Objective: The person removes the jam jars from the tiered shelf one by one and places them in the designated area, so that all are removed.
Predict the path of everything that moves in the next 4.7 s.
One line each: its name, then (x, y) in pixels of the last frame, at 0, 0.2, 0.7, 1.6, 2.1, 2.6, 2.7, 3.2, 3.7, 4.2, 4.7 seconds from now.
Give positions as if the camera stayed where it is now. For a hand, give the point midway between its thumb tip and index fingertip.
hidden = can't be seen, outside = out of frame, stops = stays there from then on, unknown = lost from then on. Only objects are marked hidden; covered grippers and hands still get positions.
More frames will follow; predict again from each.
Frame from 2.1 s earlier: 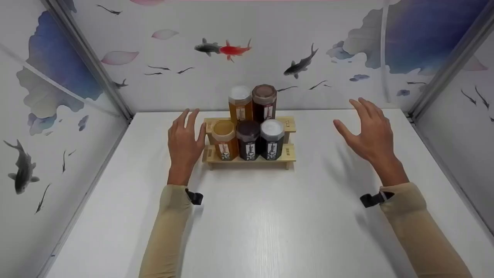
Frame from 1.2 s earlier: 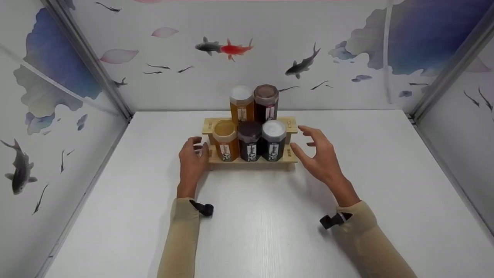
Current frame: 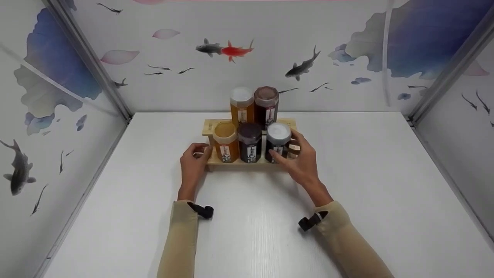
dark jam jar with white lid: (278, 143) (285, 142) (308, 138) (310, 141) (311, 134) stops
right hand: (283, 142) (290, 139) (314, 134) (314, 139) (314, 135) (314, 135) (313, 136) (311, 123) (268, 137) (255, 141) (257, 143)

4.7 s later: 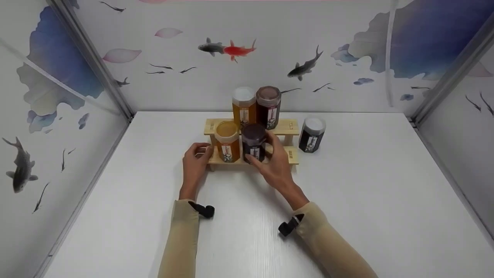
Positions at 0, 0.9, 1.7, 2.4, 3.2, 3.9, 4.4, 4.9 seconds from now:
dark jam jar with purple lid: (254, 143) (309, 137) (339, 144) (335, 134) stops
right hand: (259, 143) (315, 137) (345, 142) (338, 138) (338, 140) (322, 125) (269, 141) (245, 144)

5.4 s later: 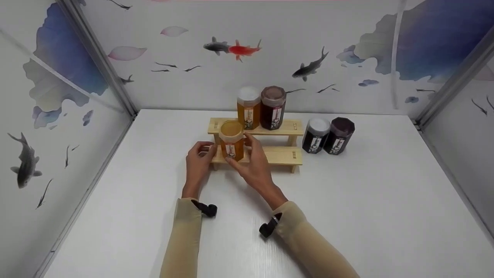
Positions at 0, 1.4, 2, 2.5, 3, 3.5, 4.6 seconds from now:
orange jam jar with yellow lid: (232, 141) (260, 143) (333, 128) (372, 126) (371, 136) (365, 139) (363, 137)
right hand: (240, 146) (264, 146) (334, 131) (375, 127) (375, 136) (369, 141) (370, 137)

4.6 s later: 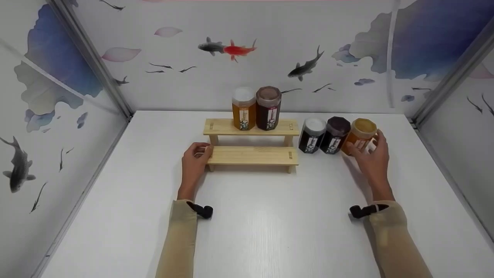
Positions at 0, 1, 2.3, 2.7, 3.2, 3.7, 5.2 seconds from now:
dark red jam jar with brown lid: (268, 108) (268, 108) (271, 110) (280, 116) (305, 123) (323, 131) (311, 152)
right hand: (366, 136) (304, 128) (276, 113) (283, 119) (308, 125) (327, 134) (316, 152)

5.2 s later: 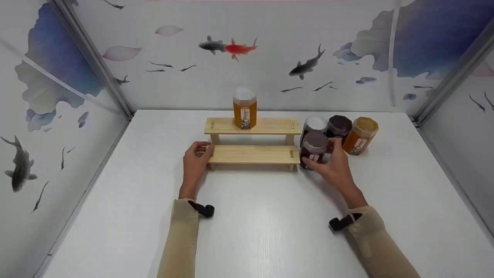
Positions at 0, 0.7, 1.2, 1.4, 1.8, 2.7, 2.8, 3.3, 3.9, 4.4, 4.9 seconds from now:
amber jam jar with white lid: (245, 107) (245, 107) (245, 107) (245, 107) (245, 107) (246, 108) (248, 109) (273, 108) (333, 123) (357, 133) (349, 141)
right hand: (317, 151) (319, 147) (315, 131) (294, 127) (262, 118) (251, 111) (252, 112) (277, 111) (337, 126) (361, 135) (353, 143)

